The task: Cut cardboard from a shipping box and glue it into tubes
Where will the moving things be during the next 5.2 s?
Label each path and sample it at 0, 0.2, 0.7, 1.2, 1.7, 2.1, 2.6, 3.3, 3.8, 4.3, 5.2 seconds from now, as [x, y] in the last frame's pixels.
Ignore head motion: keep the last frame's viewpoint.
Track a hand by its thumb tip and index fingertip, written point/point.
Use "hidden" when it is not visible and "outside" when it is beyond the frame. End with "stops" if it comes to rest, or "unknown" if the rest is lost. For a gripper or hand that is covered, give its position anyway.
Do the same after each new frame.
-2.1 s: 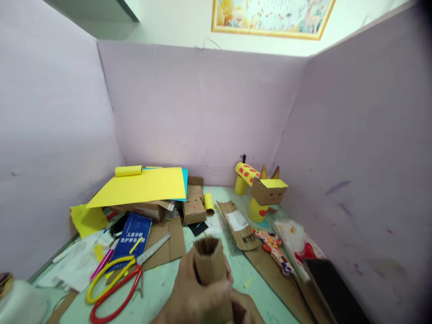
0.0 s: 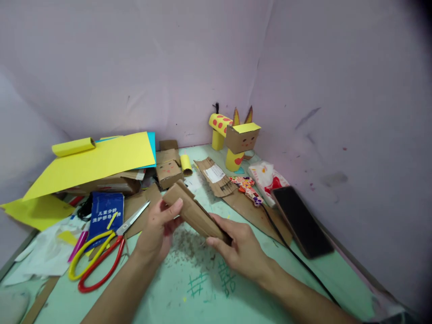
rolled brown cardboard tube: [197, 217] [198, 219] [198, 230] [203, 217] [205, 217] [207, 217] [219, 227] [212, 232] [208, 243] [197, 247] [196, 244]
left hand: [182, 196]/[179, 186] [193, 219]/[185, 187] [193, 236]/[202, 221] [183, 225]/[196, 206] [190, 224]/[200, 208] [191, 232]/[198, 208] [204, 250]/[213, 214] [192, 248]/[207, 219] [193, 259]/[205, 231] [173, 264]/[176, 237] [179, 256]/[179, 237]
right hand: [208, 239]/[204, 219] [218, 237]/[210, 214] [212, 240]/[209, 216] [219, 234]/[216, 196] [219, 229]/[218, 208] [232, 239]/[224, 193] [233, 240]/[224, 208] [233, 243]/[223, 203] [213, 255]/[211, 230] [215, 253]/[212, 230] [215, 251]/[213, 233]

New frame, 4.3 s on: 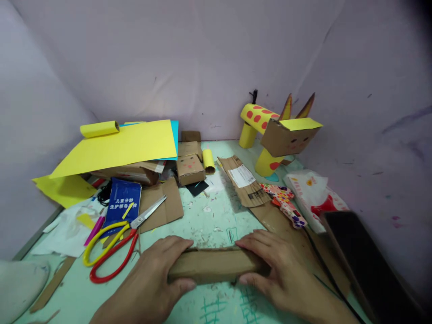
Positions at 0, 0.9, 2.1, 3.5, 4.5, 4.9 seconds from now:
rolled brown cardboard tube: [216, 265] [215, 263] [208, 286] [219, 253] [235, 254] [237, 255]
left hand: [186, 278]/[192, 245] [194, 273]/[196, 250] [191, 265]/[194, 264] [193, 270]/[195, 244] unknown
right hand: [239, 282]/[236, 248] [239, 279]/[238, 254] [235, 290]/[227, 270] [280, 253]/[255, 215] [250, 251]/[235, 227] [250, 253]/[235, 226]

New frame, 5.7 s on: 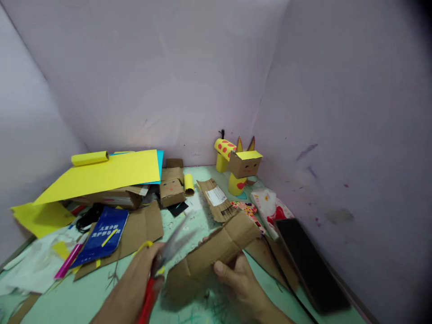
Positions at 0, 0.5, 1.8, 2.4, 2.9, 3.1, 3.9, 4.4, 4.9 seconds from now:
rolled brown cardboard tube: [212, 257] [236, 288] [238, 297] [242, 292] [221, 278] [200, 277] [192, 285] [193, 274] [191, 269]
scissors with red and yellow handles: hidden hidden [148, 287] [136, 280] [108, 253] [109, 255] [105, 261] stops
right hand: [220, 266]/[213, 238] [223, 254]/[191, 279] [217, 270]/[206, 302] [220, 264]/[207, 290] [220, 248]/[206, 249] [213, 266]/[202, 249] [214, 303]/[209, 261] [210, 280]/[204, 250] [204, 262]/[198, 256]

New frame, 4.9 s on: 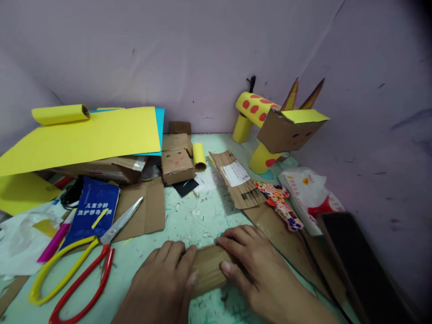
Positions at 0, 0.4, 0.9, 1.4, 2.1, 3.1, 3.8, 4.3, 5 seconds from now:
rolled brown cardboard tube: [205, 269] [202, 272] [203, 286] [191, 265] [193, 266] [193, 270] [203, 278] [206, 284] [214, 272]
left hand: [186, 271]/[197, 252] [188, 270]/[198, 250] [185, 294]/[198, 268] [145, 277]/[159, 255] [169, 277]/[174, 255] [171, 283]/[180, 274] [173, 282]/[188, 263] [185, 305]/[189, 280] [184, 292]/[189, 277]
right hand: [223, 263]/[213, 251] [222, 285]/[204, 250] [227, 304]/[205, 270] [216, 272]/[209, 242] [220, 262]/[206, 247] [226, 265]/[211, 258] [231, 293]/[214, 263] [234, 295]/[225, 292] [261, 276]/[266, 239]

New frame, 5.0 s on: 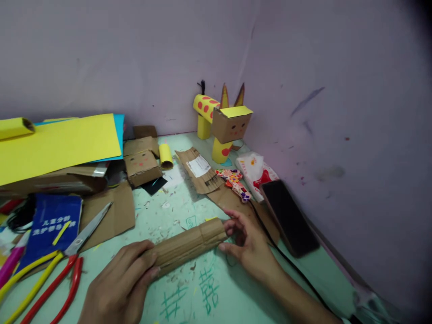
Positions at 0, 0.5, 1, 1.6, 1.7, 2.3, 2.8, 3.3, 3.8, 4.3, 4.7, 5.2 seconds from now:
rolled brown cardboard tube: [181, 249] [183, 247] [184, 246] [183, 238] [184, 239] [180, 238] [185, 238] [177, 239] [175, 238] [173, 241] [177, 234] [179, 242]
left hand: [153, 272]/[158, 259] [154, 271]/[158, 257] [151, 265]/[156, 248] [132, 247]/[133, 244] [134, 247]/[134, 247] [135, 246]/[125, 255] [141, 245]/[132, 254] [141, 247]/[130, 250] [141, 250]/[127, 255] [131, 246]/[115, 264] [134, 246]/[126, 239] [130, 250]/[122, 240]
right hand: [222, 244]/[223, 213] [221, 241]/[224, 227] [217, 236]/[222, 220] [217, 233]/[228, 224] [217, 234]/[228, 227] [217, 236]/[219, 223] [222, 235]/[233, 225] [217, 231]/[225, 226] [217, 230]/[221, 224] [212, 238]/[218, 220] [211, 233]/[221, 221] [213, 242]/[225, 227]

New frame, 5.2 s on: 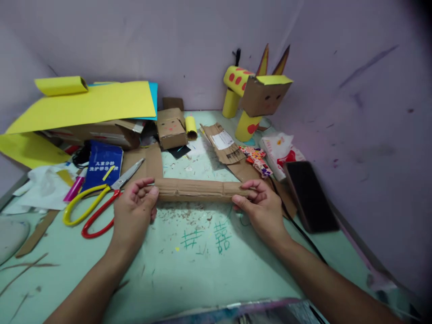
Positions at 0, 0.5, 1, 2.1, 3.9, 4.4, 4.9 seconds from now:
rolled brown cardboard tube: [200, 191] [197, 196] [197, 202] [194, 204] hidden hidden [185, 197]
curved cardboard piece with white label: [223, 143] [223, 143] [223, 143] [223, 143] [223, 143] [208, 119] [206, 121]
left hand: [161, 187]/[154, 181] [158, 192]/[150, 183] [167, 201]/[171, 200] [183, 211]/[183, 196] unknown
right hand: [231, 195]/[243, 188] [227, 199]/[237, 192] [223, 200]/[230, 194] [224, 207]/[233, 209] [237, 172]/[234, 175] [235, 144]/[227, 130] [210, 145]/[212, 140]

